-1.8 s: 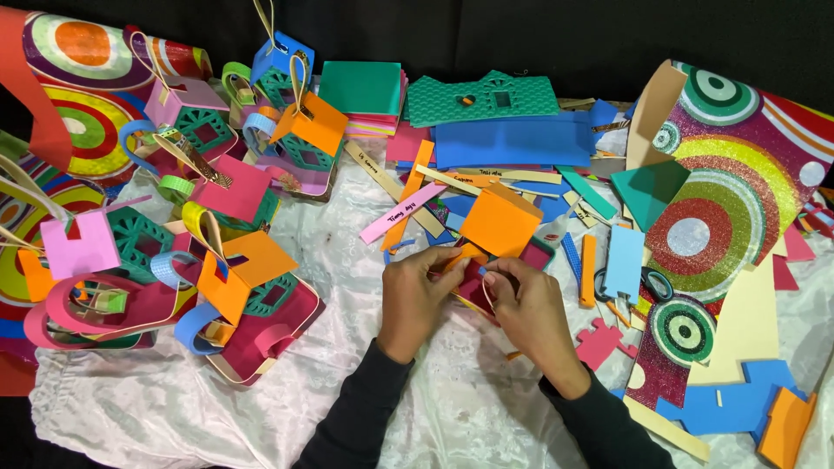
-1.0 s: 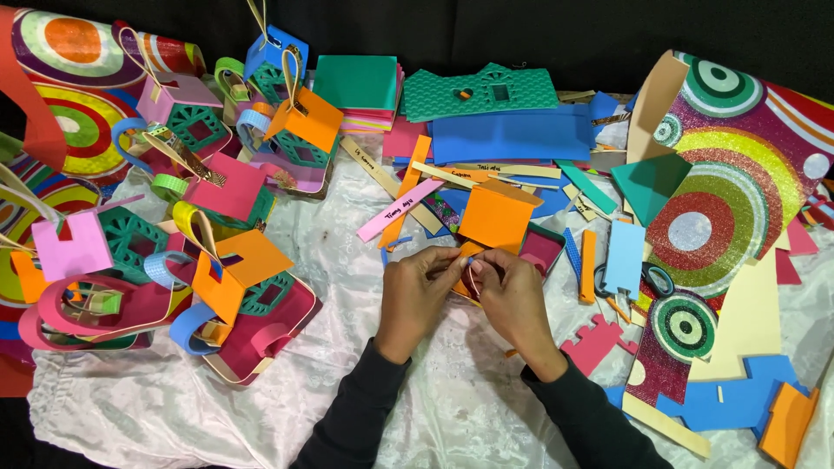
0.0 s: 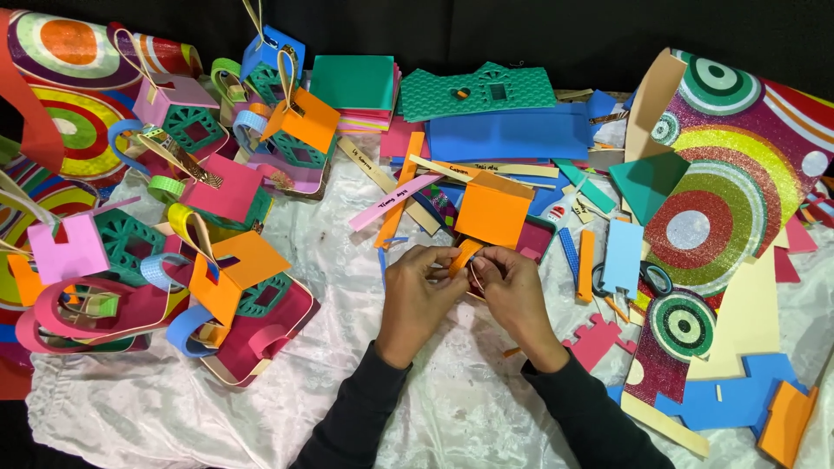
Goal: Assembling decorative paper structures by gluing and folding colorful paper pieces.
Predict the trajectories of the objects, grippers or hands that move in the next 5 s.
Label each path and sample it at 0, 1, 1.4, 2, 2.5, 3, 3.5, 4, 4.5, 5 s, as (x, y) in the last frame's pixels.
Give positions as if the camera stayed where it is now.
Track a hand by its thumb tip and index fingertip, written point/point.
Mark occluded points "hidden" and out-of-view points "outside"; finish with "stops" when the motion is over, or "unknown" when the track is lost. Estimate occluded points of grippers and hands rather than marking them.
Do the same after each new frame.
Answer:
left hand: (466, 274)/(462, 252) (467, 278)/(460, 256) (467, 278)/(461, 256) (466, 276)/(458, 251) (469, 277)/(468, 252) (459, 270)/(464, 236) (463, 288)/(452, 240) (451, 279)/(454, 251) (455, 279)/(453, 256) (468, 294)/(460, 231)
right hand: (476, 258)/(465, 260) (465, 261)/(455, 259) (465, 261)/(455, 257) (476, 272)/(464, 268) (480, 300)/(488, 265) (486, 285)/(487, 276) (481, 286)/(479, 277) (474, 265)/(472, 263) (477, 265)/(474, 270) (475, 272)/(477, 268)

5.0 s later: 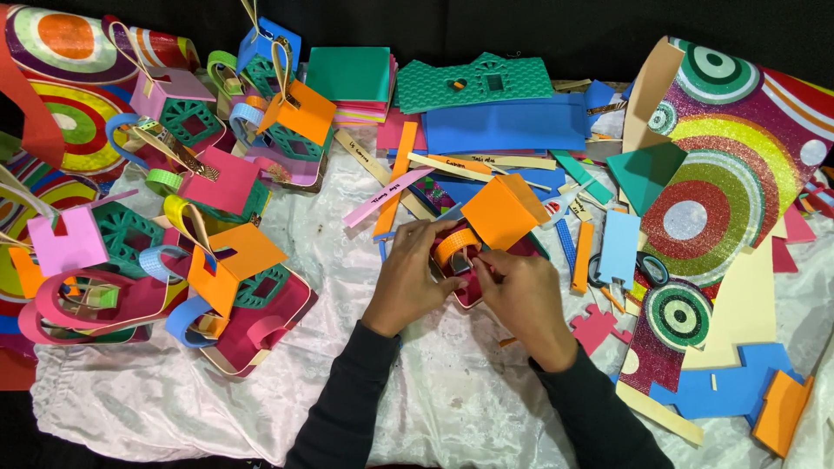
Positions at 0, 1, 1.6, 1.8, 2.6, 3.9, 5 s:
small white glue bottle: (556, 206) (564, 202) (583, 194) (573, 190) hidden hidden hidden
miniature swing with thin sticks: (463, 262) (464, 243) (438, 229) (449, 233) (465, 233) (471, 241) (473, 246)
left hand: (464, 283)/(456, 221) (475, 305)/(434, 200) (423, 268)/(401, 193) (435, 277)/(417, 196) (465, 277)/(434, 200) (476, 303)/(438, 205) (479, 308)/(443, 207)
right hand: (471, 262)/(474, 258) (579, 201)/(585, 210) (574, 204)/(582, 200) (565, 200)/(567, 189) (591, 190)/(620, 180) (490, 240)/(497, 228) (498, 262)/(497, 259)

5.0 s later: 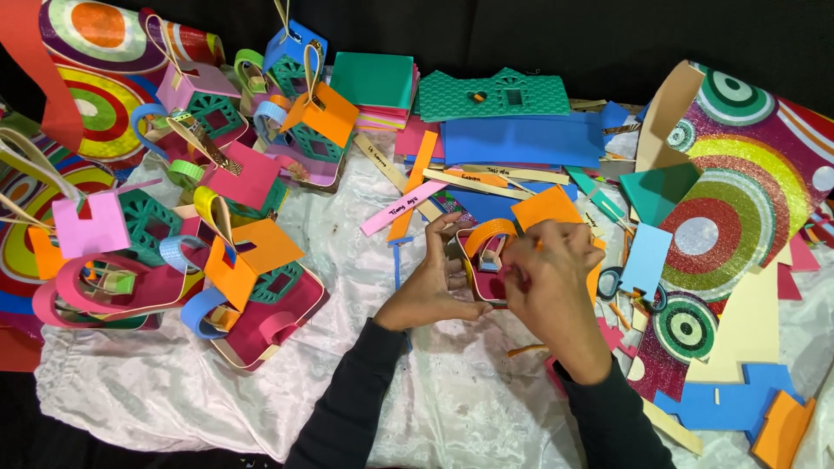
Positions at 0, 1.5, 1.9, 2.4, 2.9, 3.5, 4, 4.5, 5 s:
left hand: (493, 316)/(461, 215) (485, 309)/(456, 213) (488, 312)/(456, 214) (489, 314)/(458, 216) (496, 316)/(462, 216) (481, 262)/(479, 246) (482, 270)/(471, 259) (476, 261)/(466, 255) (470, 256)/(463, 252)
right hand: (511, 272)/(511, 269) (548, 256)/(521, 248) (518, 275)/(507, 262) (503, 263)/(498, 249) (510, 243)/(514, 245) (492, 259)/(495, 260) (492, 259)/(493, 262) (501, 257)/(500, 259) (492, 267)/(496, 266)

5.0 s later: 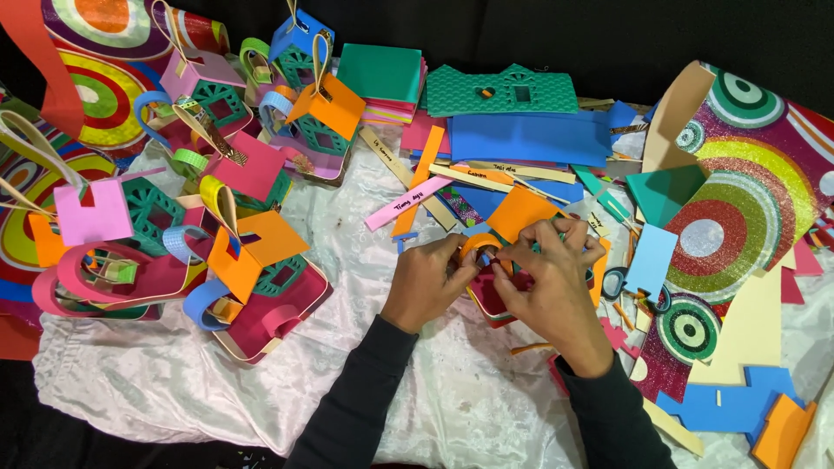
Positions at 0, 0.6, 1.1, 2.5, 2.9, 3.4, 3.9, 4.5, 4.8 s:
orange-roofed green craft house on pink base: (519, 245) (517, 239) (519, 240) (521, 253) (521, 253) (523, 275) (527, 276) (498, 236) (484, 225)
miniature swing with thin sticks: (485, 258) hidden hidden (585, 222) (582, 225) (646, 244) hidden hidden hidden
light blue notched foam rectangle: (650, 261) (650, 261) (650, 261) (650, 261) (650, 261) (650, 261) (659, 240) (675, 236) (670, 236)
left hand: (475, 252)/(468, 248) (478, 252)/(479, 252) (476, 250)/(477, 260) (470, 244)/(478, 255) (469, 245)/(477, 257) (474, 249)/(481, 248) (497, 280)/(496, 254) (448, 224)/(451, 210) (443, 222)/(449, 209)
right hand: (497, 264)/(501, 263) (487, 257)/(487, 254) (497, 257)/(486, 263) (607, 209)/(608, 202) (604, 209)/(608, 203) (657, 220)/(658, 221) (623, 279)/(626, 286) (613, 282)/(644, 289) (600, 293)/(644, 283)

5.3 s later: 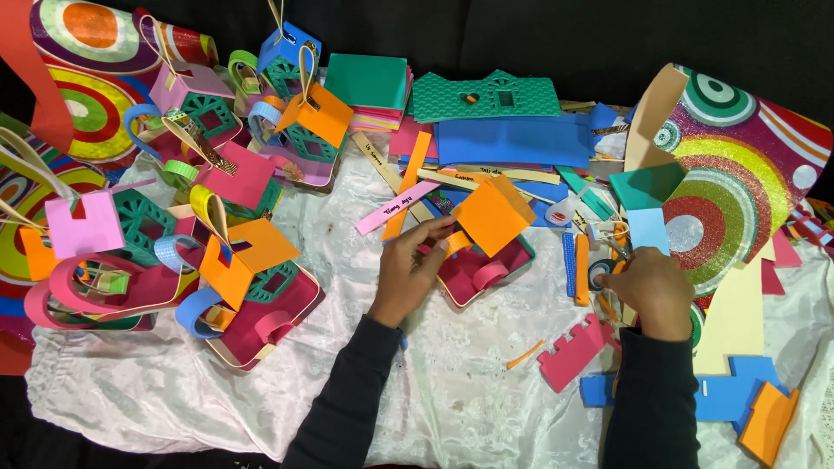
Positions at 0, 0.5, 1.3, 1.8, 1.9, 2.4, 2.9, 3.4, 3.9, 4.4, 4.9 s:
pink paper strip with handwriting: (396, 207) (396, 207) (405, 201) (412, 219) (412, 218) (405, 219) stops
left hand: (443, 243)/(454, 216) (431, 231)/(436, 228) (384, 237)/(375, 200) (416, 237)/(401, 217) (409, 239)/(400, 218) (467, 256)/(466, 225) (474, 255)/(475, 233) (471, 261)/(473, 236) (469, 260)/(470, 238) (472, 270)/(466, 234) (468, 280)/(468, 232)
right hand: (592, 279)/(629, 274) (591, 277)/(622, 270) (601, 273)/(622, 265) (599, 271)/(614, 271) (600, 272)/(614, 271) (492, 279)/(488, 279) (484, 257)/(485, 248) stops

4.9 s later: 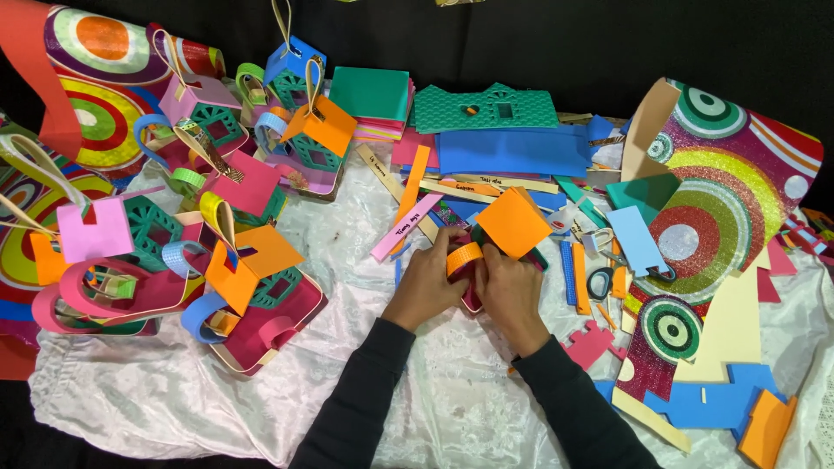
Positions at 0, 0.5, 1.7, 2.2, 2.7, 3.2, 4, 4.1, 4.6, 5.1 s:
orange-roofed green craft house on pink base: (500, 244) (500, 241) (497, 239) (490, 237) (488, 239) (514, 252) (529, 257) (530, 257) (530, 258) (511, 218)
tiny blue foam piece: hidden hidden hidden (467, 282) (553, 277) hidden hidden hidden hidden hidden
left hand: (469, 285)/(468, 238) (461, 270)/(458, 237) (457, 265)/(469, 240) (449, 246)/(454, 221) (449, 271)/(439, 225) (455, 275)/(445, 217) (467, 279)/(461, 221) (469, 282)/(463, 222) (469, 280)/(474, 232) (455, 256)/(451, 233)
right hand: (482, 257)/(482, 250) (478, 265)/(487, 253) (468, 262)/(468, 267) (466, 295)/(467, 289) (561, 283)/(569, 270) (462, 272)/(459, 244) (487, 257)/(490, 241) (479, 261)/(490, 244) (469, 266)/(477, 255) (480, 272)/(474, 269)

